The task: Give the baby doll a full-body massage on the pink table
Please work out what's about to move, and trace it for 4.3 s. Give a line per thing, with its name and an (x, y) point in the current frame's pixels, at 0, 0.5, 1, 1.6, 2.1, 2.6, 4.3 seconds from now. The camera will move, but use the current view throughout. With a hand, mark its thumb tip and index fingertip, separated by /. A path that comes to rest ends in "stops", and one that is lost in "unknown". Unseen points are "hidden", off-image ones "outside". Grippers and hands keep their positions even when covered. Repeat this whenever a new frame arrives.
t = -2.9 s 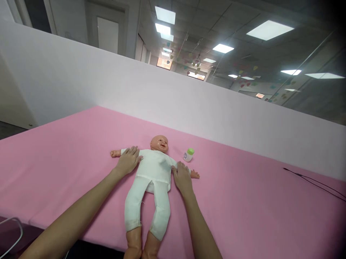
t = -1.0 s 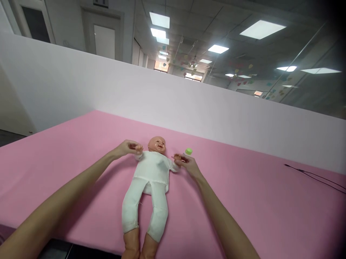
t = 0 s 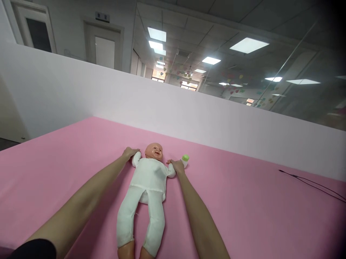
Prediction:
left hand: (143, 150)/(136, 150) (124, 185)/(130, 181) (144, 148)/(141, 152) (140, 154)/(139, 155) (130, 180)/(135, 175) (143, 152)/(139, 154) (138, 153)/(136, 157)
right hand: (168, 158)/(169, 161) (172, 197)/(167, 192) (168, 154)/(169, 155) (168, 159)/(168, 156) (171, 191)/(168, 185) (167, 158)/(167, 160) (169, 164)/(168, 161)

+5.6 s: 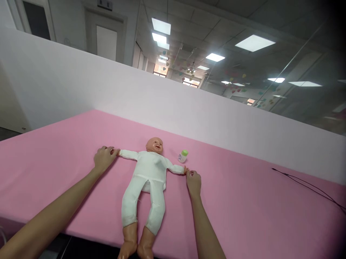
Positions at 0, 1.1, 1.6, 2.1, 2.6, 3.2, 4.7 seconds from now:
left hand: (117, 149)/(114, 149) (168, 136)/(179, 140) unknown
right hand: (189, 170)/(189, 172) (174, 148)/(176, 141) unknown

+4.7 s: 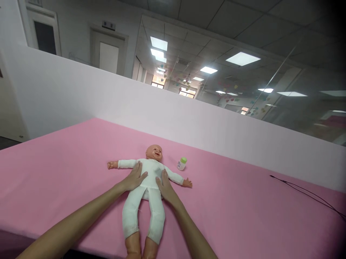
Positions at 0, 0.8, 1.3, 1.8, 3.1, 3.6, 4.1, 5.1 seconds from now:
left hand: (147, 172)/(141, 163) (139, 187)/(139, 180) unknown
right hand: (156, 177)/(163, 169) (174, 173)/(174, 169) (185, 175)/(188, 180) (186, 169)/(186, 172) (186, 162)/(186, 166) (164, 163)/(169, 167) unknown

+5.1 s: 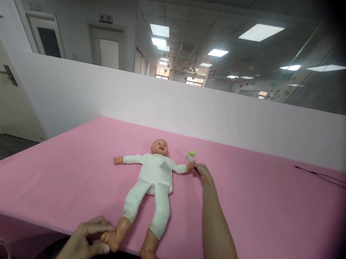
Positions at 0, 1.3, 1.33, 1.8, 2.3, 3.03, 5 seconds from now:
left hand: (113, 245)/(116, 237) (132, 196)/(134, 189) (136, 189)/(138, 183) (136, 197)/(138, 190) (128, 214)/(132, 205) (123, 221)/(126, 213) (124, 172)/(126, 168)
right hand: (189, 160)/(192, 164) (184, 152)/(185, 157) (181, 151)/(183, 157) (182, 153)/(184, 158) (187, 153)/(188, 156) (192, 161)/(194, 165) unknown

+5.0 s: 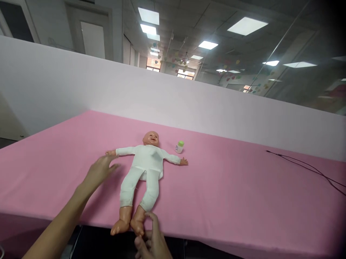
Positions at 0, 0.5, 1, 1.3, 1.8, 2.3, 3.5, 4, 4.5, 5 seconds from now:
left hand: (117, 163)/(119, 159) (120, 156)/(117, 154) (129, 140)/(125, 142) (135, 138)/(133, 138) (145, 148)/(144, 147) (122, 140)/(121, 141) (128, 139)/(127, 142) (141, 147)/(140, 146) unknown

